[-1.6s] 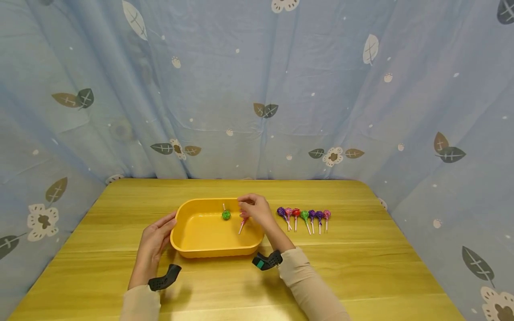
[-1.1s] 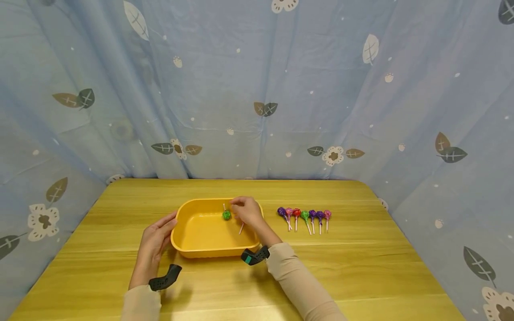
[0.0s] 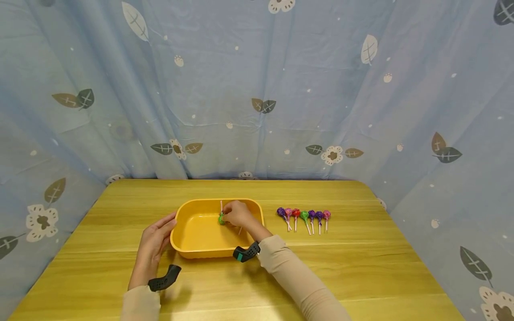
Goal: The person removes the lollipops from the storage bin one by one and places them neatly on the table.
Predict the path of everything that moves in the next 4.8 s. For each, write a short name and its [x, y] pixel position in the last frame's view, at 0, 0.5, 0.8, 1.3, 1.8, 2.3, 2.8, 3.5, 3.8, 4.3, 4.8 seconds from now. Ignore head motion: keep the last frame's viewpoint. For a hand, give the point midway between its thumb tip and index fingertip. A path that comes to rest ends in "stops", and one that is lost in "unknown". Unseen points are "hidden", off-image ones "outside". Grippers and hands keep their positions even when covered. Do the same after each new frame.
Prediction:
green lollipop: [222, 218] [222, 220] [223, 217] [230, 216] [242, 211] [260, 211] [287, 215] [328, 218] stops
right hand: [218, 218] [217, 220] [219, 219] [225, 216] [238, 211] [257, 209] [286, 212] [329, 216] [335, 215] stops

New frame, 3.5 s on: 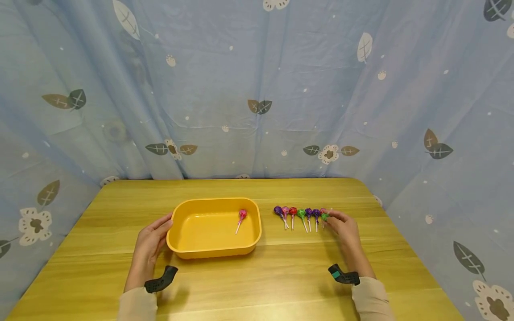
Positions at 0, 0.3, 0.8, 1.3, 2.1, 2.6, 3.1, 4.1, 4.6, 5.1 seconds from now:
right hand: [326, 215] [331, 214] [333, 216] [330, 214] [331, 210] [336, 204] [331, 208] [332, 208] [307, 199] [268, 200]

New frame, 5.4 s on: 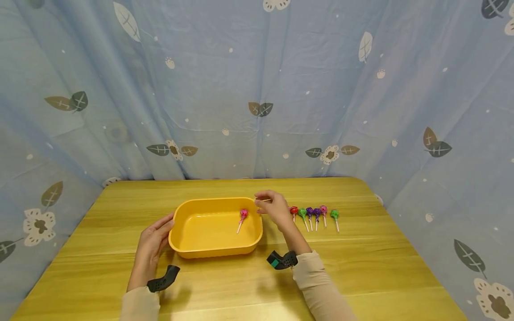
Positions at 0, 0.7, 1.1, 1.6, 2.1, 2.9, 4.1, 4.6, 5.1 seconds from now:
pink lollipop: [243, 216] [243, 216] [236, 223] [232, 219] [231, 227] [231, 222] [317, 217] [339, 221] [348, 223]
right hand: [253, 199] [230, 211] [227, 211] [228, 211] [225, 221] [226, 214] [313, 206] [334, 212] [341, 214]

